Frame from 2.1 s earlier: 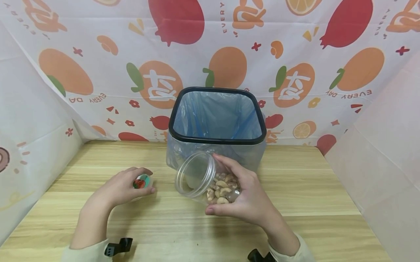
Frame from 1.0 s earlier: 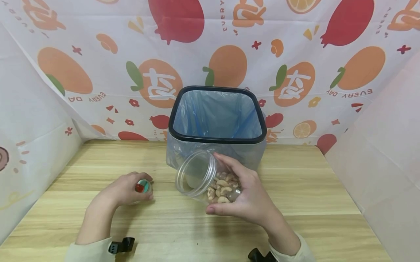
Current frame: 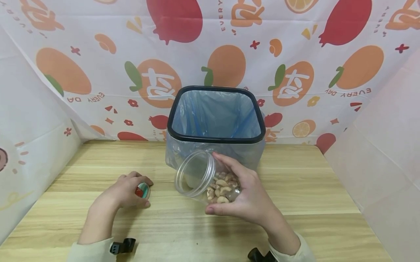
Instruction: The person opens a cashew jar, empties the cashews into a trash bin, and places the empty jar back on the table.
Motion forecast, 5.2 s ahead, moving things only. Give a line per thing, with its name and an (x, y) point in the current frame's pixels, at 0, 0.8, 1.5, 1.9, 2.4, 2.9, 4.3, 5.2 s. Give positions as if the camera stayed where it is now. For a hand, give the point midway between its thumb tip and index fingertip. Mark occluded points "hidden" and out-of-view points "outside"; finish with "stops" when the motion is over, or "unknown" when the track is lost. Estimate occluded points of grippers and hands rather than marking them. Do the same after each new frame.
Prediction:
clear plastic jar: (207, 180) (212, 178) (217, 175) (220, 175) (258, 156) (270, 129) (263, 103) (257, 101)
bunch of cashews: (222, 188) (227, 186) (231, 185) (232, 187) (264, 174) (277, 146) (276, 115) (268, 109)
left hand: (140, 197) (148, 161) (182, 142) stops
right hand: (198, 183) (203, 182) (207, 179) (210, 180) (247, 160) (260, 129) (251, 101) (242, 101)

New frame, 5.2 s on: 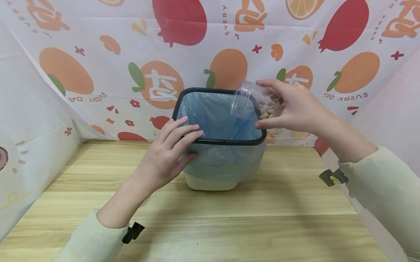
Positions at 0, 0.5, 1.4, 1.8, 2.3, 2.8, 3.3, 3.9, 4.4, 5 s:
bunch of cashews: (270, 112) (264, 111) (259, 114) (258, 113) (252, 114) (257, 114) (256, 110) (256, 110) (254, 111) (249, 112)

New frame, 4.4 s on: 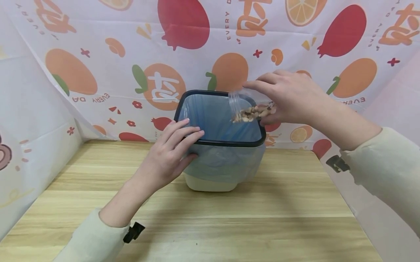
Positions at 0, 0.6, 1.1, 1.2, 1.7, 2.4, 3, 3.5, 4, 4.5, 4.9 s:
clear plastic jar: (255, 104) (254, 103) (252, 100) (252, 100) (252, 98) (249, 97) (261, 99) (270, 98) (287, 105) (298, 123) (297, 136)
right hand: (243, 104) (243, 104) (242, 102) (242, 101) (243, 100) (240, 96) (247, 100) (259, 98) (274, 102) (287, 116) (286, 130)

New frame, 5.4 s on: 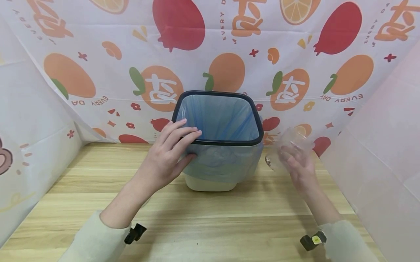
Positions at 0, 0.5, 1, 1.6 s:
clear plastic jar: (289, 151) (276, 176) stops
left hand: (186, 146) (186, 146) (186, 146) (161, 150)
right hand: (280, 150) (267, 175) (267, 177) (278, 168)

